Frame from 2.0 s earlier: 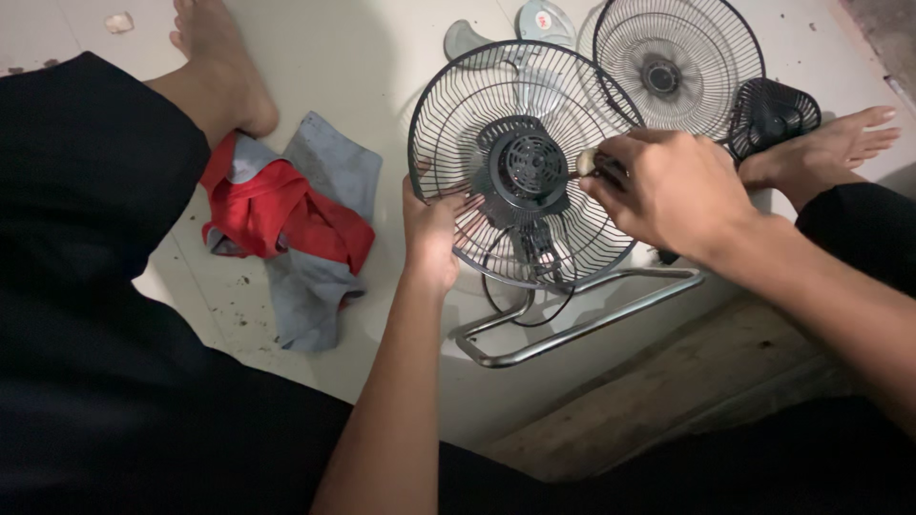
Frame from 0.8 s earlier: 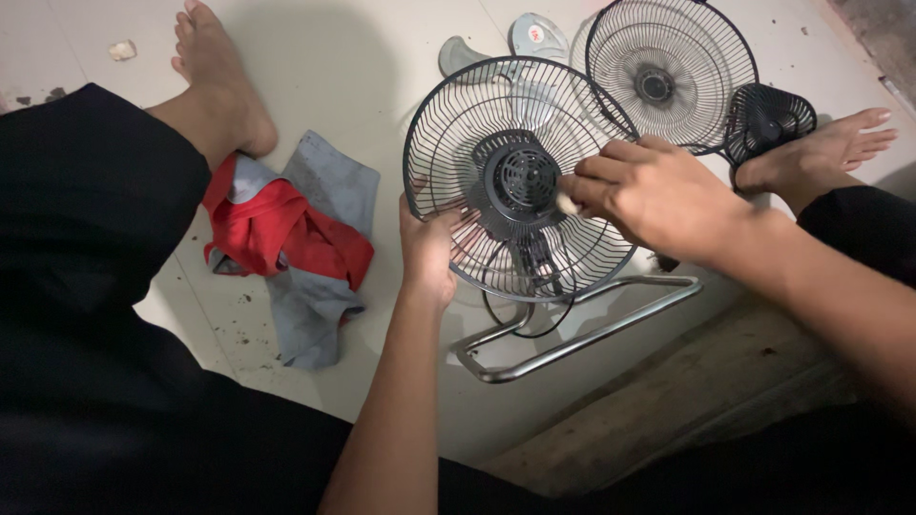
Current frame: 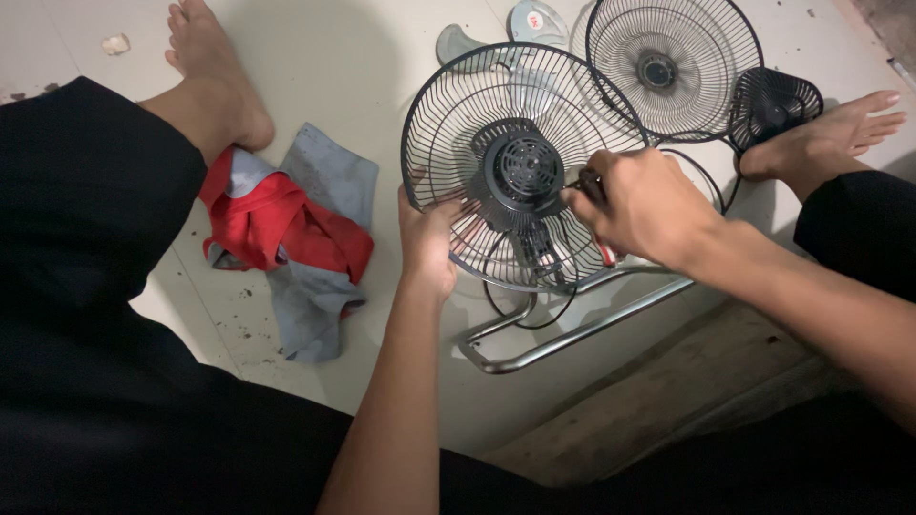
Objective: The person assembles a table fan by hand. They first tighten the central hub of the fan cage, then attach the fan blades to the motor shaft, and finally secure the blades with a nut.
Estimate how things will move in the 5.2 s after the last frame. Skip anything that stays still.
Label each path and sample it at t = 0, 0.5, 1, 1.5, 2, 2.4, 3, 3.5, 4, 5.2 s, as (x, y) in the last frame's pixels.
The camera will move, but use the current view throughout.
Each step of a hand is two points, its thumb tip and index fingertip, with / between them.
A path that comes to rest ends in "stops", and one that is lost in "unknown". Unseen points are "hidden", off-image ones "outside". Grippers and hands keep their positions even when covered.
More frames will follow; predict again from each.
red-handled ratchet screwdriver: (594, 212) (602, 180) (584, 184) (577, 191) (575, 187) (575, 187) (590, 201) (603, 175) (590, 191) (577, 199)
right hand: (571, 197)/(602, 192) (586, 181)/(600, 153) (584, 199)/(576, 166) (586, 207)/(567, 173) (581, 199)/(563, 167) (565, 206)/(582, 185) (565, 184)/(587, 189) (596, 194)/(584, 164) (591, 212)/(576, 179) (599, 217)/(564, 177)

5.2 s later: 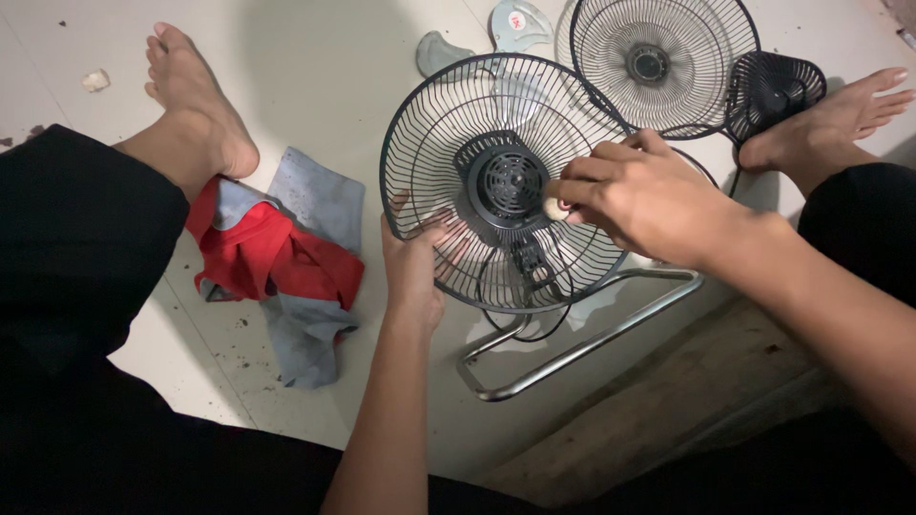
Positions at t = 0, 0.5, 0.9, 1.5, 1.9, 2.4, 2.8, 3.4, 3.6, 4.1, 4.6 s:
red-handled ratchet screwdriver: (564, 206) (581, 228) (587, 189) (572, 198) (569, 201) (577, 208) (587, 231) (581, 199) (580, 199) (569, 205) (569, 201)
right hand: (589, 223)/(550, 185) (561, 200)/(583, 202) (568, 198)/(586, 185) (569, 217)/(563, 185) (574, 219)/(558, 188) (553, 208)/(568, 194) (569, 198)/(588, 185) (569, 215)/(566, 184) (570, 214)/(564, 185) (586, 219)/(555, 189) (581, 214)/(558, 187)

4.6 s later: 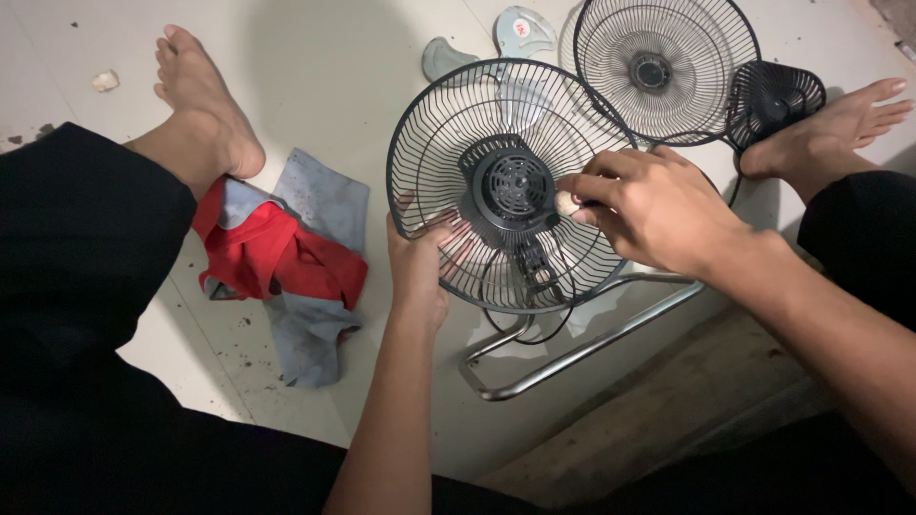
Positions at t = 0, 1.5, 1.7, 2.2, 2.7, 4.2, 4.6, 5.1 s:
red-handled ratchet screwdriver: (574, 203) (579, 233) (585, 218) (575, 201) (568, 208) (562, 240) (587, 205) (589, 203)
left hand: (446, 233)/(416, 197) (433, 221)/(393, 178) stops
right hand: (586, 216)/(563, 190) (561, 200)/(584, 204) (566, 209)/(575, 211) (573, 218)/(564, 185) (570, 224)/(556, 195) (543, 204)/(580, 206) (564, 206)/(581, 180) (586, 225)/(574, 187)

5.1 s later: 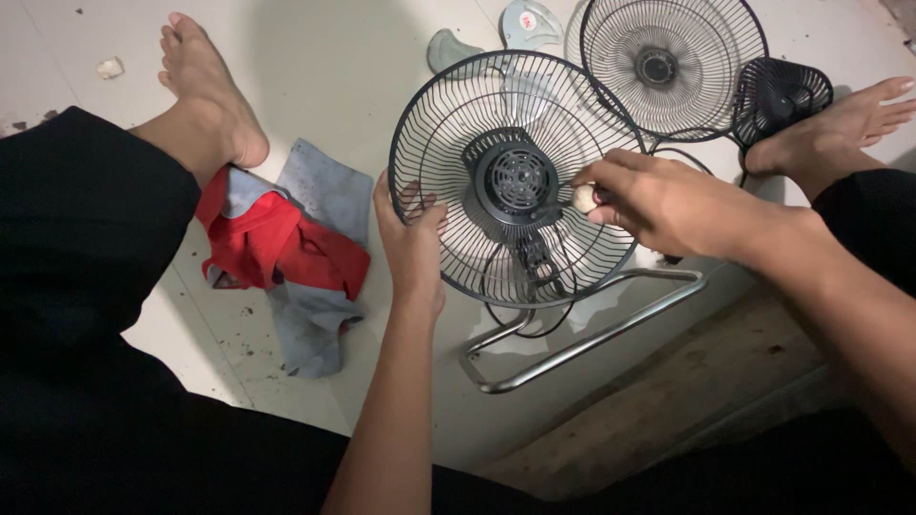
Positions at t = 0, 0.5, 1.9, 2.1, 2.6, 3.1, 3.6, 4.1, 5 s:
red-handled ratchet screwdriver: (594, 197) (590, 188) (591, 188) (586, 190) (577, 203) (566, 201) (592, 202) (581, 199) (567, 213)
right hand: (590, 219)/(579, 181) (593, 205)/(584, 138) (582, 208)/(576, 172) (575, 210)/(570, 171) (578, 219)/(562, 187) (554, 212)/(567, 194) (567, 199)/(577, 197) (585, 215)/(567, 177) (582, 227)/(552, 191)

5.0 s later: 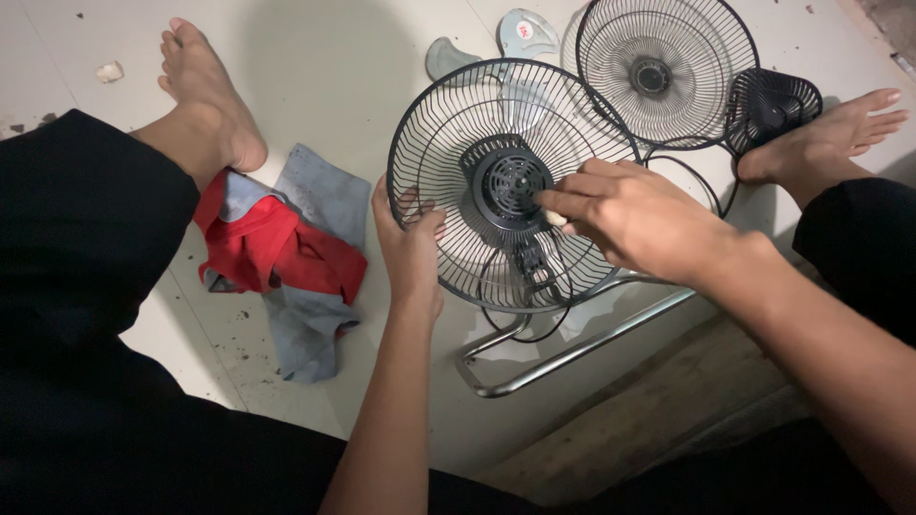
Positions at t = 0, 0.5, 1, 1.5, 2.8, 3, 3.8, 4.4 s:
red-handled ratchet screwdriver: (561, 217) (566, 232) (587, 196) (577, 201) (571, 209) (565, 214) (583, 236) (578, 201)
right hand: (576, 231)/(547, 195) (543, 201)/(572, 204) (572, 210)/(573, 181) (571, 219)/(557, 187) (572, 225)/(551, 192) (571, 227)/(545, 192) (560, 192)/(586, 195) (571, 219)/(561, 186)

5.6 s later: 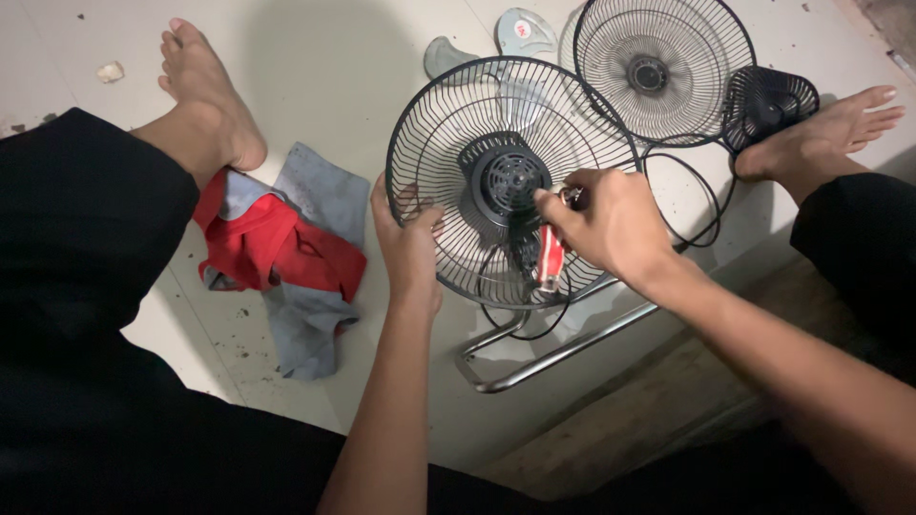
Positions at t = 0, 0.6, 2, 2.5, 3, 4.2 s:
red-handled ratchet screwdriver: (552, 236) (595, 185) (560, 207) (567, 231) (598, 223) (639, 266)
left hand: (439, 213)/(396, 169) (436, 211)/(398, 171) (420, 206)/(395, 180) (426, 208)/(397, 177) (421, 201)/(394, 176) (374, 179)/(402, 179)
right hand: (537, 197)/(567, 204) (573, 202)/(582, 173) (565, 222)/(553, 188) (541, 204)/(571, 204) (590, 183)/(607, 184) (621, 142)/(606, 146)

